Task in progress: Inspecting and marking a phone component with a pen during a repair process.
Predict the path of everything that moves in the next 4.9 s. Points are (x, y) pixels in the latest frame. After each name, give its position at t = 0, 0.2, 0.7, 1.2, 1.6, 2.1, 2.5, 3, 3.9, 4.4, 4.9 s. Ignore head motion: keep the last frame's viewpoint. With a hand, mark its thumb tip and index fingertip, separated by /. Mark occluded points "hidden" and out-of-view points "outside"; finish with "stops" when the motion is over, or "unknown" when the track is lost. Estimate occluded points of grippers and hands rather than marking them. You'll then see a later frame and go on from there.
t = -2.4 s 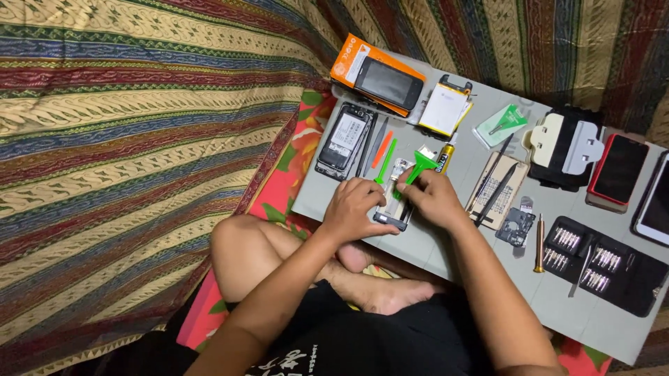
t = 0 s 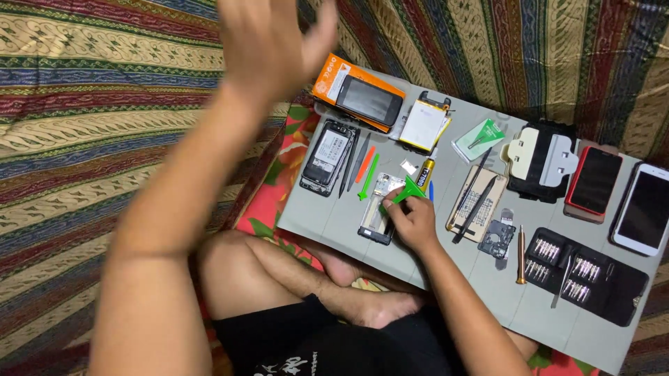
green wide-headed plastic scraper: (402, 194) (402, 195) (397, 192) (406, 185) (407, 183) (405, 186) (459, 195) (446, 183) stops
left hand: outside (362, 202)/(355, 185) (383, 255)/(385, 232) (379, 235)/(380, 218) (380, 239)/(378, 222) (380, 239)/(379, 222) (377, 234)/(376, 211) (379, 239)/(377, 204) stops
right hand: (388, 204)/(388, 204) (387, 204)/(386, 203) (387, 202)/(388, 197) (394, 198)/(395, 193) (396, 194)/(397, 188) (394, 199)/(395, 194) (445, 213)/(467, 187) (437, 194)/(453, 173) (435, 209)/(442, 215) (427, 219)/(437, 222) (428, 221)/(435, 222)

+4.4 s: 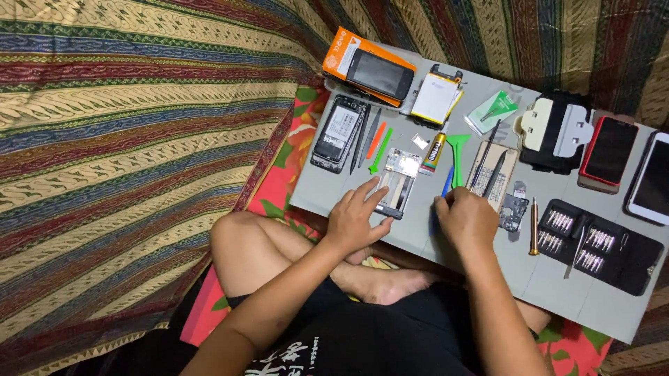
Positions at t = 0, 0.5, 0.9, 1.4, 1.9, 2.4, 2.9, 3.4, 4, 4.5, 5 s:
blue pen-like spudger: (443, 196) (442, 194) (450, 191) (433, 193) (426, 196) (426, 192) (424, 196) (419, 198) (404, 207) stops
right hand: (440, 202)/(450, 205) (441, 203)/(447, 205) (447, 201)/(454, 180) (418, 190)/(411, 182) (405, 193)/(414, 195) (411, 184)/(416, 187) (408, 188)/(411, 186) (402, 185)/(403, 185) (394, 188)/(394, 193) stops

